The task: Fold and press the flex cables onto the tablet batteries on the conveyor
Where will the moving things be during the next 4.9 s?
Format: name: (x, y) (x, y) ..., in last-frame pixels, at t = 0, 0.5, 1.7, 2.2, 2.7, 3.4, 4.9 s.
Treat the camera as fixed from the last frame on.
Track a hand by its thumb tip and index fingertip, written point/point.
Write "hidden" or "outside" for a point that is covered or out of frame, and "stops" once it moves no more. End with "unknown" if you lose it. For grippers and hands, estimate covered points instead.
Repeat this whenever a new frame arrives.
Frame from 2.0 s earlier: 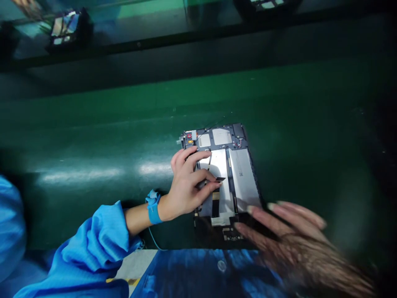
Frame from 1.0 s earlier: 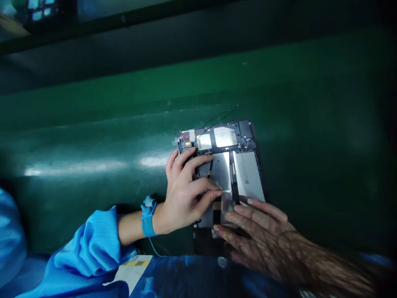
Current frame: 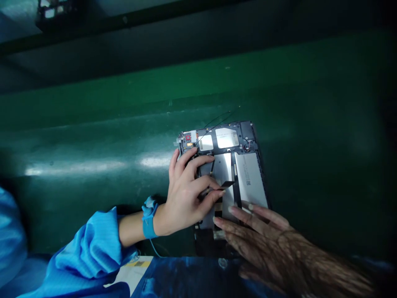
left hand: (220, 192)/(214, 187) (209, 180)/(213, 163) unknown
right hand: (239, 263)/(219, 232) (229, 232)/(222, 203) (243, 226)/(239, 222) unknown

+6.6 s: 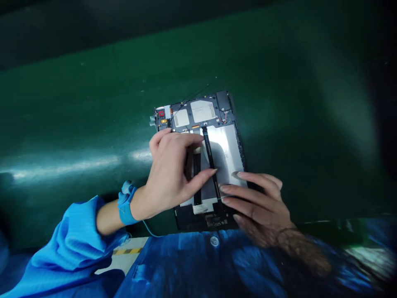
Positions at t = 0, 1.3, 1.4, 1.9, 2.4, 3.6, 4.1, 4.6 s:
open tablet with exposed silver battery: (202, 159) (181, 153) (194, 126) outside outside stops
open tablet with exposed silver battery: hidden hidden (188, 212) (195, 168) (214, 180) stops
left hand: (207, 167)/(199, 145) (160, 170)/(150, 133) (161, 162)/(146, 133) (159, 141)/(153, 125) (186, 177)/(187, 161) unknown
right hand: (236, 211)/(225, 201) (231, 151)/(233, 117) (227, 106)/(231, 83) (224, 12)/(225, 9) (292, 163)/(279, 134) (218, 207)/(220, 211) unknown

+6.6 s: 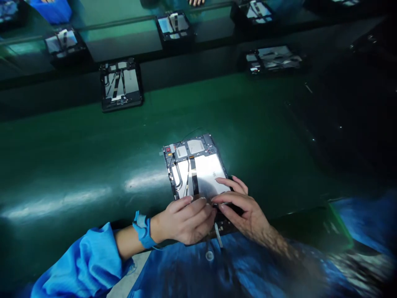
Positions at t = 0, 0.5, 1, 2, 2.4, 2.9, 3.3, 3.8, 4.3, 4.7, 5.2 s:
left hand: (203, 213)/(213, 213) (208, 216)/(209, 216) (212, 211)/(210, 208) (204, 201)/(208, 200) (201, 201)/(208, 205) (201, 195)/(208, 199) (202, 197)/(207, 200) (202, 198)/(208, 201) (206, 181)/(197, 181) (206, 194)/(201, 187) (204, 200)/(204, 201)

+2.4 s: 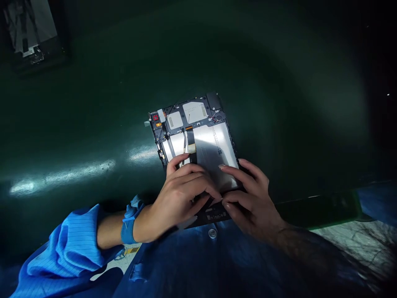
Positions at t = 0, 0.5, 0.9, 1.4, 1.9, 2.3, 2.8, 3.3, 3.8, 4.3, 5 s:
left hand: (209, 190)/(217, 197) (209, 184)/(217, 190) (209, 186)/(216, 191) (209, 188)/(217, 192) (216, 169)/(204, 167) (216, 184)/(208, 175) (213, 192)/(213, 192) (210, 188)/(215, 190) (210, 187)/(215, 190) (209, 188)/(214, 190) (210, 162)/(203, 162)
right hand: (228, 201)/(223, 204) (234, 196)/(226, 196) (227, 198)/(220, 201) (226, 196)/(220, 200) (227, 201)/(218, 200) (225, 201)/(218, 200) (231, 203)/(223, 203) (231, 202)/(222, 202) (226, 199)/(220, 201) stops

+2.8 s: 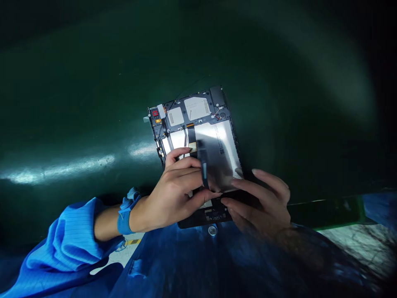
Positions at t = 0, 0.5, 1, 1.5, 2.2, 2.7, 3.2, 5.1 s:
left hand: (213, 190)/(212, 191) (210, 186)/(215, 189) (210, 185)/(215, 188) (209, 186)/(214, 188) (210, 160)/(204, 159) (211, 180)/(211, 181) (208, 161)/(205, 160) (209, 162)/(201, 151)
right hand: (231, 202)/(223, 202) (231, 201)/(222, 201) (226, 197)/(219, 199) (224, 197)/(218, 200) (226, 201)/(217, 199) stops

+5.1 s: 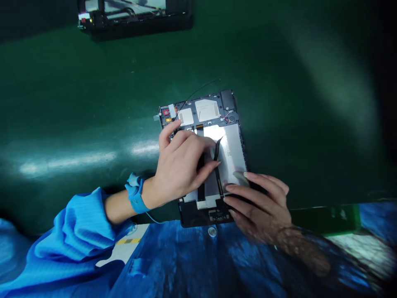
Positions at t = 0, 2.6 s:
open tablet with exposed silver battery: (133, 12) (84, 45)
left hand: (215, 162)/(208, 151) (190, 153)/(199, 137)

